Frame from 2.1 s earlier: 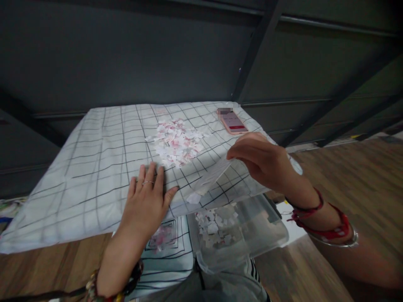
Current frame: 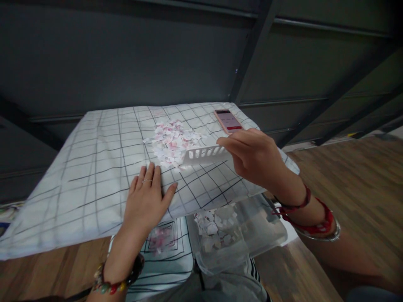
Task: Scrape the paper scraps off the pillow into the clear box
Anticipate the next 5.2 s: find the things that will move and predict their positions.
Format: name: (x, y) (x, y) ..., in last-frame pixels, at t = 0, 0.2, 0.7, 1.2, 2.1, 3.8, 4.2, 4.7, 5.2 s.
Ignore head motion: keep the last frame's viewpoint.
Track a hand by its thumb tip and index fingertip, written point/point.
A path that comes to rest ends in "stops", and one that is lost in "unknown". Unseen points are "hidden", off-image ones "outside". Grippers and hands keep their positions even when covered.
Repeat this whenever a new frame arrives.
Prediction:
white slotted plastic scraper: (205, 156) (206, 159) (213, 154) (214, 162) (206, 161) (198, 208) (202, 205) (216, 156) (216, 154)
right hand: (233, 148)/(216, 149) (238, 150)/(219, 150) (241, 146)/(228, 148) (246, 153)/(228, 152) (241, 154)/(221, 152) (239, 203)/(216, 202) (246, 195)/(221, 195) (241, 155)/(230, 150) (241, 153)/(230, 148)

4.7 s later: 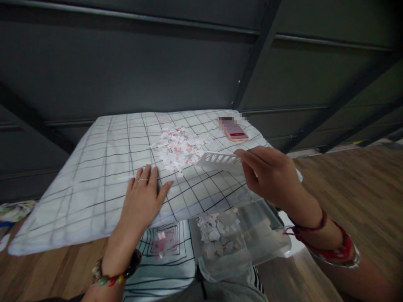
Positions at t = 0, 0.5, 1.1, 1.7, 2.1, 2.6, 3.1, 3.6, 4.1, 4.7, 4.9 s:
white slotted plastic scraper: (220, 161) (220, 159) (215, 163) (199, 163) (203, 161) (200, 166) (213, 160) (216, 166) (204, 173) (212, 177) (210, 174)
left hand: (168, 182)/(154, 168) (168, 183)/(155, 169) (167, 182)/(156, 169) (167, 182)/(155, 170) (166, 182)/(156, 169) (167, 183)/(156, 170) (167, 183)/(156, 170) (167, 183)/(156, 170) (166, 183)/(156, 170) (169, 185)/(158, 168) (169, 188)/(164, 172)
right hand: (245, 161)/(234, 156) (245, 159)/(235, 154) (242, 160)/(228, 155) (224, 156)/(209, 154) (227, 155)/(212, 154) (228, 161)/(213, 159) (241, 155)/(226, 155) (242, 161)/(230, 160) (230, 158)/(216, 163) (236, 157)/(223, 163) (238, 158)/(225, 162)

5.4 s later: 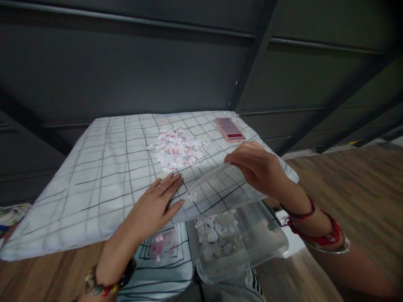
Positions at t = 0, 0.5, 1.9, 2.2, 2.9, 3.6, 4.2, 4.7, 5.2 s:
white slotted plastic scraper: (210, 176) (210, 177) (233, 187) (215, 158) (189, 163) (201, 164) (209, 166) (216, 172) (218, 178)
right hand: (237, 161)/(223, 165) (237, 160)/(225, 164) (262, 170)/(247, 174) (240, 149)/(229, 152) (215, 154)/(201, 156) (225, 154)/(211, 156) (239, 156)/(224, 159) (244, 162)/(230, 164) (246, 165)/(230, 167)

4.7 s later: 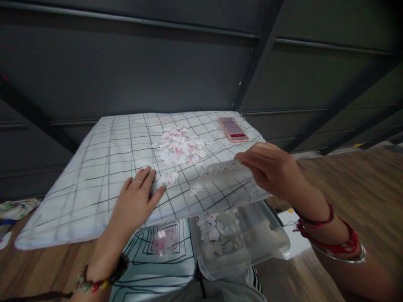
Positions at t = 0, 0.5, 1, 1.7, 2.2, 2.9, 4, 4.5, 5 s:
white slotted plastic scraper: (219, 170) (221, 176) (223, 184) (218, 167) (200, 182) (203, 180) (188, 177) (194, 178) (197, 179)
left hand: (162, 187)/(154, 172) (175, 193)/(168, 173) (187, 204)/(180, 176) (165, 189)/(153, 166) (161, 190)/(148, 170) (161, 189)/(150, 171) (158, 199)/(150, 174) (158, 201)/(152, 177) (158, 203)/(153, 177)
right hand: (248, 161)/(233, 162) (249, 164)/(233, 166) (250, 167)/(236, 171) (248, 158)/(233, 159) (232, 171)/(215, 171) (234, 173)/(218, 171) (219, 170)/(204, 170) (226, 170)/(211, 171) (230, 168)/(212, 169)

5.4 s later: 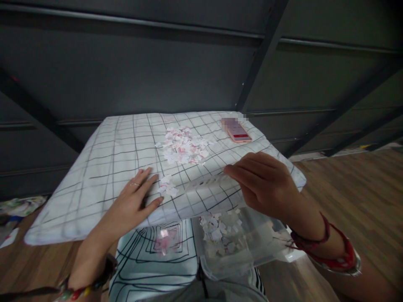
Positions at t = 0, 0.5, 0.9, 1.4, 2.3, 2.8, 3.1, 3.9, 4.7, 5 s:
white slotted plastic scraper: (207, 183) (206, 207) (197, 176) (193, 175) (191, 178) (190, 180) (187, 178) (184, 179) (203, 180) (204, 179)
left hand: (162, 201)/(156, 177) (159, 207)/(154, 178) (156, 200)/(148, 175) (156, 196)/(149, 177) (157, 194)/(149, 175) (157, 194)/(149, 175) (156, 194)/(148, 175) (151, 193)/(148, 173) (151, 193)/(148, 174) (167, 195)/(163, 170)
right hand: (239, 174)/(222, 175) (242, 196)/(225, 198) (228, 172)/(213, 170) (223, 167)/(208, 166) (218, 168)/(205, 167) (218, 169)/(204, 170) (216, 168)/(199, 169) (211, 165)/(198, 171) (222, 158)/(211, 167) (222, 156)/(212, 166)

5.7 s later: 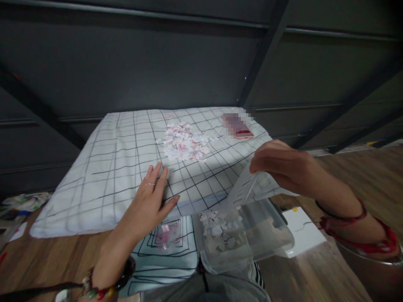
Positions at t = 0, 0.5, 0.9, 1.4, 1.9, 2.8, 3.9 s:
white slotted plastic scraper: (242, 186) (221, 172) (206, 164) (195, 164) (201, 170) (199, 172) (199, 163)
left hand: (175, 197)/(168, 168) (165, 194)/(151, 168) (165, 193)/(151, 169) (165, 194)/(151, 169) stops
right hand: (260, 165)/(249, 175) (253, 156)/(237, 161) (233, 155)/(219, 157) (222, 154)/(207, 155) (230, 160)/(215, 162) (226, 160)/(214, 162) (225, 155)/(214, 157)

